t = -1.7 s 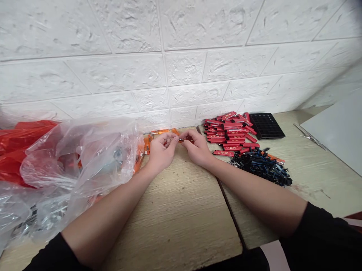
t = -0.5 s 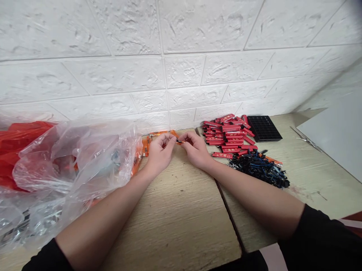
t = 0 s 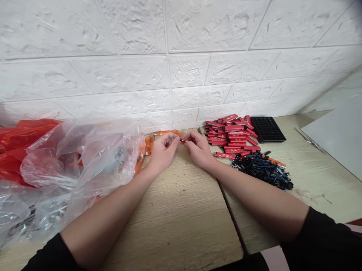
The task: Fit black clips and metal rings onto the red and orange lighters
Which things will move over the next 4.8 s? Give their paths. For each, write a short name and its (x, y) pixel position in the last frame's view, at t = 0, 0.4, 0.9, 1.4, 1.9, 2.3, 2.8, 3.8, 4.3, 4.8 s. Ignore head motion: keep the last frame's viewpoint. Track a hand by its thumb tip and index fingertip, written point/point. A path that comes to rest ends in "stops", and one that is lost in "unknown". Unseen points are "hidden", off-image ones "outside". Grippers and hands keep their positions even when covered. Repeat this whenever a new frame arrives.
orange lighter: (184, 142) (185, 142) (184, 141) (184, 142) (183, 142) (183, 142) (191, 139) (183, 141) stops
small black and blue lighter part: hidden hidden hidden hidden (175, 139) (165, 141) hidden hidden hidden hidden
left hand: (180, 138)/(180, 141) (181, 139)/(180, 142) (180, 139)/(180, 141) (180, 139)/(180, 141) (175, 132)/(171, 140) (167, 132)/(167, 139) (176, 133)/(167, 146) (181, 138)/(178, 139) (180, 138)/(179, 141) (179, 139)/(179, 142)
right hand: (185, 142)/(183, 142) (186, 143)/(183, 142) (184, 142)/(182, 142) (184, 142)/(182, 142) (185, 143)/(183, 142) (186, 143)/(184, 141) (188, 132)/(189, 140) unknown

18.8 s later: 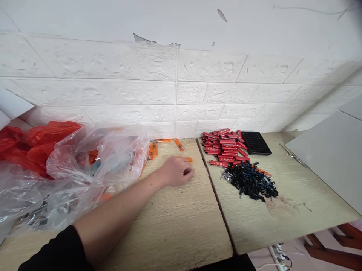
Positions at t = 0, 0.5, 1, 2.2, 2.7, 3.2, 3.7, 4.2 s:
orange lighter: (187, 159) (187, 159) (190, 160) (180, 152) hidden hidden hidden (185, 155)
left hand: (192, 170)/(184, 176) (190, 176)/(182, 180) (183, 165)/(177, 169) (181, 155)/(180, 155) (182, 152)/(183, 151) (181, 152)/(181, 156) (184, 152)/(181, 160) (189, 159)/(187, 163)

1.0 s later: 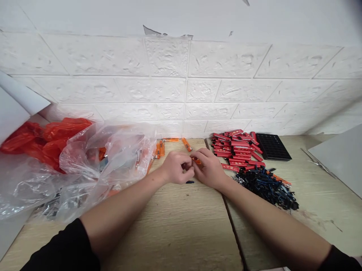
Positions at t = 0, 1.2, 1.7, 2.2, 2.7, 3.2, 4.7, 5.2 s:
orange lighter: (198, 161) (188, 152) hidden hidden hidden (193, 156) (196, 153) (195, 152)
left hand: (191, 167)/(184, 170) (189, 155)/(188, 155) (189, 153)/(190, 152) (188, 152)/(189, 157) (192, 152)/(188, 160) (196, 160)/(195, 164) (196, 155)/(194, 154) (197, 153)/(193, 161)
right hand: (194, 161)/(189, 159) (193, 157)/(191, 147) (193, 159)/(187, 149) (191, 163)/(191, 161) (191, 165)/(190, 163) (197, 150)/(198, 152) (197, 157)/(197, 163) (196, 158)/(198, 164)

